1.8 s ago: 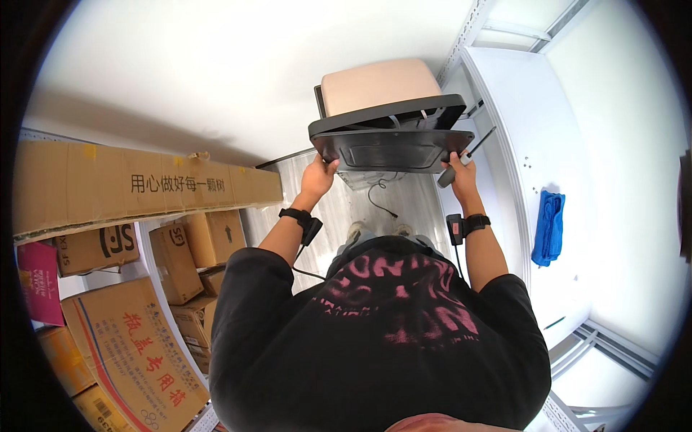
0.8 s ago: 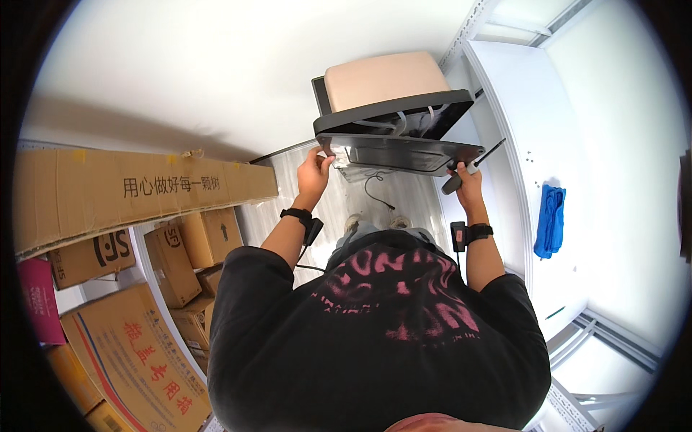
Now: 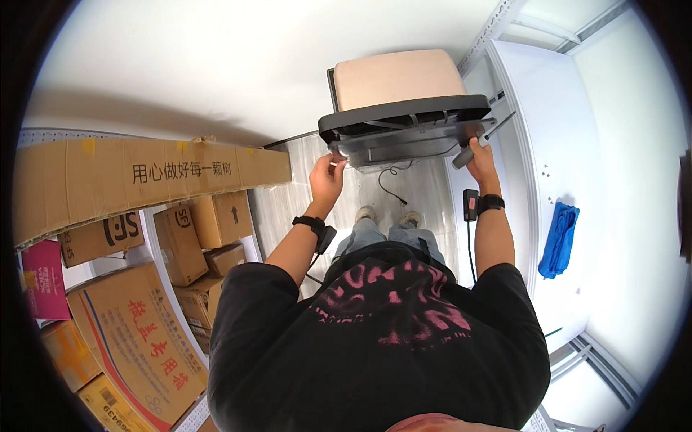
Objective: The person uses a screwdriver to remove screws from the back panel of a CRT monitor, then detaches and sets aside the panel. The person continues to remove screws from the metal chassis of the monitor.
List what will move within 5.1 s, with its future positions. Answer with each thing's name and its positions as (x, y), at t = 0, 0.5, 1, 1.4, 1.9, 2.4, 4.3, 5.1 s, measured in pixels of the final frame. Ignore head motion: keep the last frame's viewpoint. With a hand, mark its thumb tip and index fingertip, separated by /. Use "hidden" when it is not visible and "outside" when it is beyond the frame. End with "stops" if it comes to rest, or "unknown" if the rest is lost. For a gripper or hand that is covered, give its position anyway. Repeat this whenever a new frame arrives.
black plastic back panel: (409, 141) (446, 197) (528, 242) (606, 222) (624, 219) (629, 214) (614, 140) (581, 124)
gray-handled screwdriver: (481, 143) (519, 206) (587, 297) (629, 288) (632, 271) (623, 272) (629, 195) (595, 178)
left hand: (345, 161)/(338, 161) (374, 199)/(373, 193) (452, 213)/(451, 203) (541, 178)/(543, 167) (573, 165)/(573, 159) (580, 165)/(579, 161) (537, 103)/(540, 107) (518, 106)/(521, 111)
right hand: (474, 136)/(468, 130) (513, 201)/(510, 194) (589, 289)/(592, 273) (636, 279)/(640, 263) (637, 260)/(638, 252) (630, 261)/(628, 257) (634, 180)/(627, 178) (591, 167)/(589, 166)

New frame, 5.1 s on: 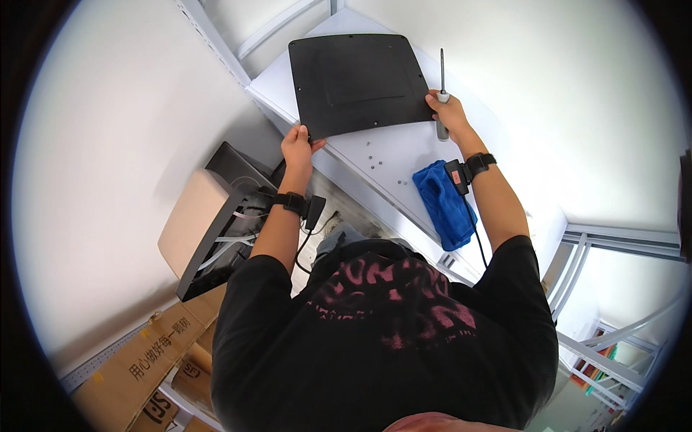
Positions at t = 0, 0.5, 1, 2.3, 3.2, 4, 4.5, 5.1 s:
black plastic back panel: (359, 83) (357, 84) (336, 105) hidden hidden hidden hidden hidden
gray-handled screwdriver: (442, 99) (447, 97) (415, 150) (328, 226) (319, 224) stops
left hand: (303, 125)/(312, 124) (307, 122)/(306, 123) (314, 202)/(315, 193) (302, 211)/(307, 206) (296, 205)/(300, 198) (300, 205)/(304, 200) (301, 202)/(306, 205) (302, 202)/(306, 206)
right hand: (427, 96)/(428, 94) (431, 91)/(430, 92) (398, 154)/(398, 154) (337, 237)/(331, 224) (330, 233)/(324, 223) (328, 235)/(323, 225) (332, 237)/(328, 225) (330, 240)/(330, 222)

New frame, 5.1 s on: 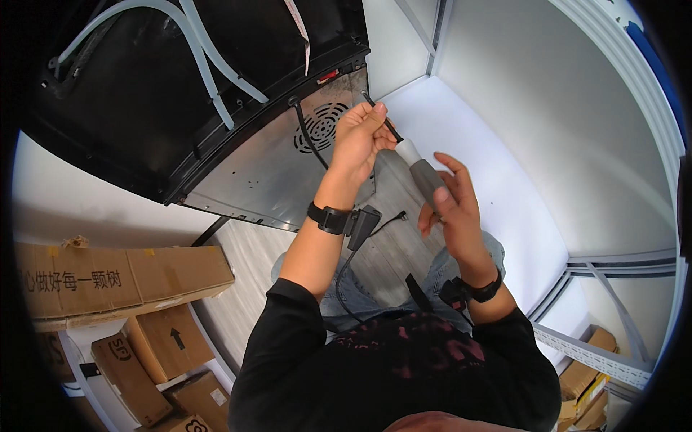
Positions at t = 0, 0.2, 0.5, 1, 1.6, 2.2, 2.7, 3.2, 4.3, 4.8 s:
gray-handled screwdriver: (407, 151) (404, 154) (405, 152) (402, 154) (402, 156) stops
left hand: (379, 101)/(385, 116) (377, 103)/(384, 116) (378, 104)/(383, 121) (382, 105)/(383, 121) (376, 103)/(383, 116) (377, 103)/(384, 112) (372, 103)/(381, 108) (370, 106)/(374, 107) (357, 93)/(374, 96) (351, 97)/(370, 93)
right hand: (428, 194)/(432, 157) (422, 198)/(427, 160) (424, 193)/(433, 157) (414, 199)/(428, 154) (425, 197)/(425, 159) (427, 206)/(419, 168) (429, 201)/(417, 169) (428, 187)/(397, 173) (404, 199)/(407, 165) (408, 194)/(407, 166)

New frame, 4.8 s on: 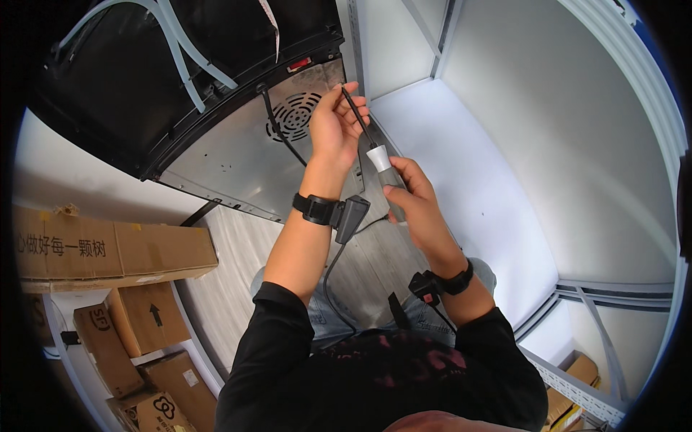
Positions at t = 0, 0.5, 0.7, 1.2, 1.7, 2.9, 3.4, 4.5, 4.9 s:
gray-handled screwdriver: (378, 158) (380, 158) (377, 161) (434, 190) (513, 208) (458, 188) (385, 183) (376, 166) (376, 164)
small metal screw: (342, 85) (342, 84) (340, 87) (391, 121) (454, 210) hidden (465, 214) stops
left hand: (334, 88)/(354, 86) (337, 89)/(354, 83) (335, 90)/(350, 88) (386, 120)/(394, 122) (451, 213)/(448, 210) (423, 197)/(425, 193) (352, 120)/(368, 115) (342, 119)/(353, 111) (341, 118)/(351, 110)
right hand: (381, 193)/(385, 164) (390, 180)/(384, 164) (393, 183)/(386, 165) (450, 208)/(443, 191) (514, 224)/(510, 215) (463, 209)/(459, 193) (402, 210)/(398, 189) (405, 188)/(387, 175) (410, 183)/(388, 173)

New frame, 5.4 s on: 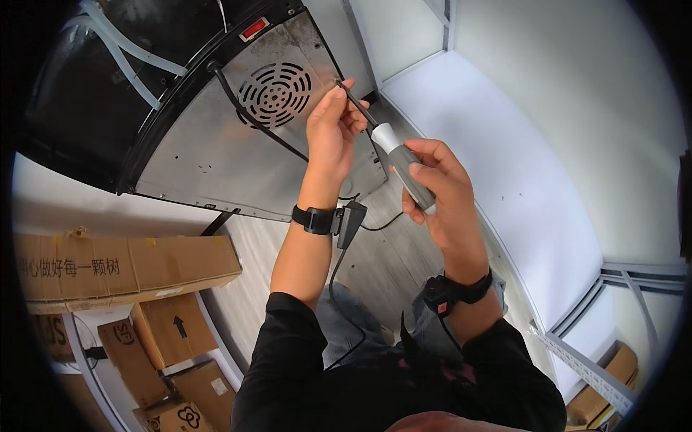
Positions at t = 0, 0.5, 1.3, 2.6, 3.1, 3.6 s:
left hand: (339, 91)/(353, 82) (356, 89)/(361, 79) (351, 88)/(362, 80) (350, 87)/(358, 77) (349, 88)/(357, 77) (358, 89)/(363, 83)
right hand: (416, 165)/(407, 148) (400, 177)/(411, 139) (403, 186)/(428, 154) (413, 168)/(455, 128) (404, 172)/(447, 130) (414, 171)/(440, 133)

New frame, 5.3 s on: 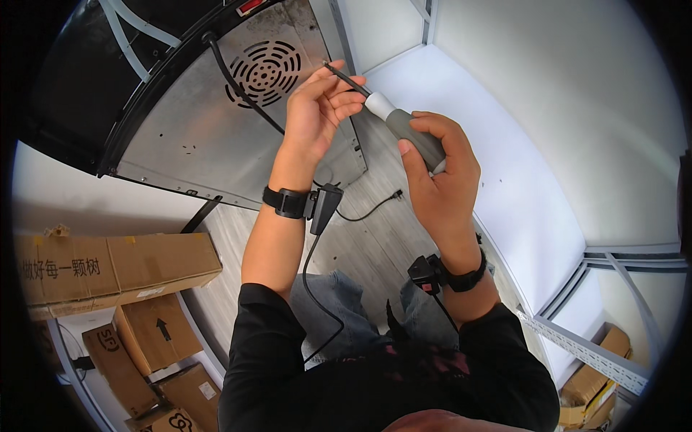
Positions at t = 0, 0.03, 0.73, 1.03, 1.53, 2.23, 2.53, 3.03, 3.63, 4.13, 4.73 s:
gray-handled screwdriver: (379, 106) (380, 106) (381, 106) (380, 106) (386, 108) (512, 152) (504, 194) (512, 203) (500, 148) (409, 143) (401, 143)
small metal screw: (323, 63) (324, 62) (323, 64) (323, 63) (327, 68) (463, 170) (478, 186) (483, 187) (490, 188) stops
left hand: (328, 76)/(343, 64) (329, 76)/(343, 64) (321, 70)/(341, 64) (320, 63)/(339, 64) (319, 67)/(338, 65) (459, 158)/(460, 162) (474, 192)/(472, 188) (470, 189)/(472, 183) (445, 156)/(443, 147) (363, 105)/(376, 100) (365, 104)/(372, 101)
right hand: (406, 144)/(419, 124) (406, 144)/(419, 124) (411, 140)/(421, 122) (408, 142)/(421, 124) (416, 143)/(428, 125) (541, 165)/(533, 161) (522, 209)/(514, 204) (527, 218)/(521, 215) (526, 167)/(518, 159) (442, 169)/(436, 156) (427, 170)/(423, 158)

